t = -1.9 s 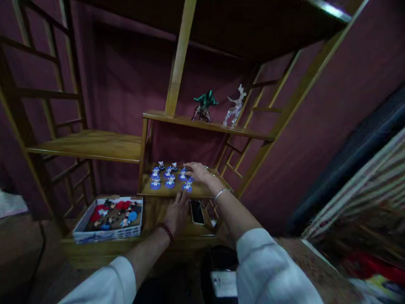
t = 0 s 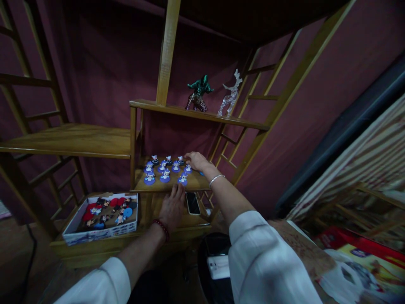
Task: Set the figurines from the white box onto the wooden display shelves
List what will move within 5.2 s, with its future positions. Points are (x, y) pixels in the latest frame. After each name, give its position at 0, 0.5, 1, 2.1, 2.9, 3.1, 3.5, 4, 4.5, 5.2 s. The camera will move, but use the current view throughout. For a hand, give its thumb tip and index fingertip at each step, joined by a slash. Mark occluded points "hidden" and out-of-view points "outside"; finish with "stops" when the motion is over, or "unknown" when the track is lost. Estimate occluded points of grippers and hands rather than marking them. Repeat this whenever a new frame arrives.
left hand: (179, 204)/(185, 188) (177, 208)/(185, 187) (176, 210)/(184, 188) (179, 204)/(182, 184) (178, 206)/(182, 184) (178, 207)/(182, 184) (177, 210)/(182, 185) (174, 218)/(181, 191) (169, 226)/(174, 199) (129, 233)/(135, 220)
right hand: (187, 162)/(184, 157) (192, 179)/(191, 173) (184, 188)/(184, 176) (182, 181)/(184, 171) (181, 181)/(182, 169) (182, 181)/(182, 169) (181, 181)/(182, 170) (187, 186)/(186, 176) (175, 200)/(171, 198) (135, 216)/(128, 216)

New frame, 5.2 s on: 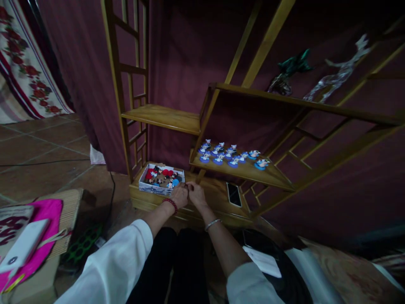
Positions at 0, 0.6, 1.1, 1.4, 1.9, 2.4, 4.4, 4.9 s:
left hand: (186, 196)/(189, 189) (165, 186)/(167, 184) unknown
right hand: (190, 186)/(184, 185) (178, 183)/(174, 181) (175, 184)/(172, 185) (172, 184)/(170, 185) (173, 184)/(170, 185) (173, 183)/(170, 185) (173, 183)/(173, 179) (173, 182)/(173, 180)

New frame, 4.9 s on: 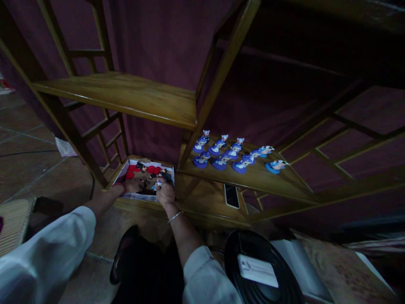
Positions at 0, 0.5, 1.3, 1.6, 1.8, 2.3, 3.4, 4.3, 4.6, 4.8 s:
round light blue figurine base: hidden hidden hidden hidden hidden hidden hidden (142, 175) (145, 175) (148, 180)
left hand: (140, 190)/(143, 190) (138, 180)/(142, 178) (136, 178)/(137, 173) (138, 181)/(141, 178) (138, 180)/(140, 176) (135, 179)/(134, 174) (138, 181)/(141, 177) (144, 178)/(141, 171) (145, 179)/(145, 171) (148, 185)/(151, 177)

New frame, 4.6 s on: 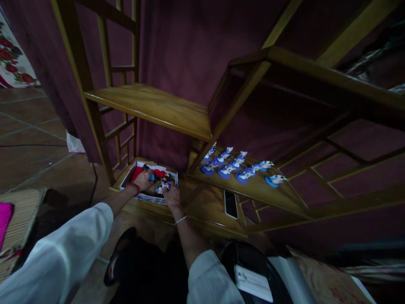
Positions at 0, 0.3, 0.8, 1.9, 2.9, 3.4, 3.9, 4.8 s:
white and purple figurine: (165, 187) (167, 189) (176, 197) (244, 278) (277, 267) (276, 253) (273, 250) (291, 267)
round light blue figurine base: (152, 177) (156, 182) hidden (223, 297) (269, 286) (271, 271) (265, 262) (277, 272)
left hand: (152, 181)/(152, 174) (155, 187)/(158, 180) unknown
right hand: (165, 187)/(166, 184) (166, 189)/(167, 185) (174, 200)/(176, 192) (236, 294)/(236, 256) (274, 276)/(274, 254) (272, 262)/(273, 244) (269, 256)/(270, 242) (287, 273)/(281, 254)

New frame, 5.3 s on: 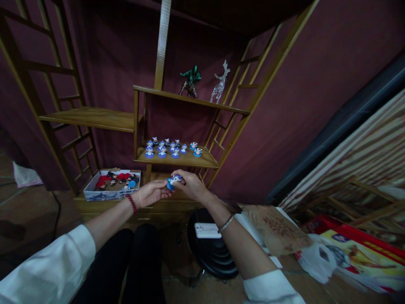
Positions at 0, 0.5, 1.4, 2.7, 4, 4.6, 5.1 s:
white and purple figurine: (176, 179) (176, 180) (174, 184) (196, 176) (193, 153) (190, 151) (189, 153)
round light blue figurine base: (170, 185) (171, 186) (169, 191) (192, 181) (192, 157) (189, 155) (188, 156)
left hand: (168, 183)/(172, 185) (169, 184)/(173, 185) (166, 185)/(171, 192) (190, 177)/(192, 179) (191, 161)/(192, 155) (189, 158)/(189, 154) (190, 163)/(192, 157)
right hand: (175, 183)/(171, 178) (174, 184)/(170, 179) (172, 189)/(168, 184) (196, 178)/(192, 175) (194, 156)/(190, 151) (191, 154)/(188, 151) (191, 154)/(187, 151)

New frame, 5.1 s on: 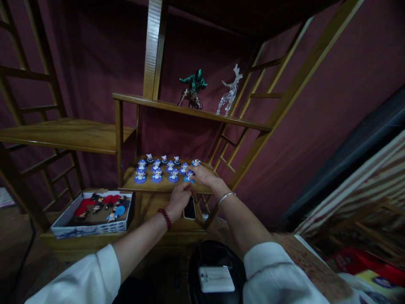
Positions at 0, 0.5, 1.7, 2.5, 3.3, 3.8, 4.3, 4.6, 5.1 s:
right hand: (192, 178)/(186, 173) (191, 178)/(186, 172) (184, 169)/(181, 162) (184, 170)/(181, 166) (185, 169)/(181, 163) (202, 168)/(202, 160) unknown

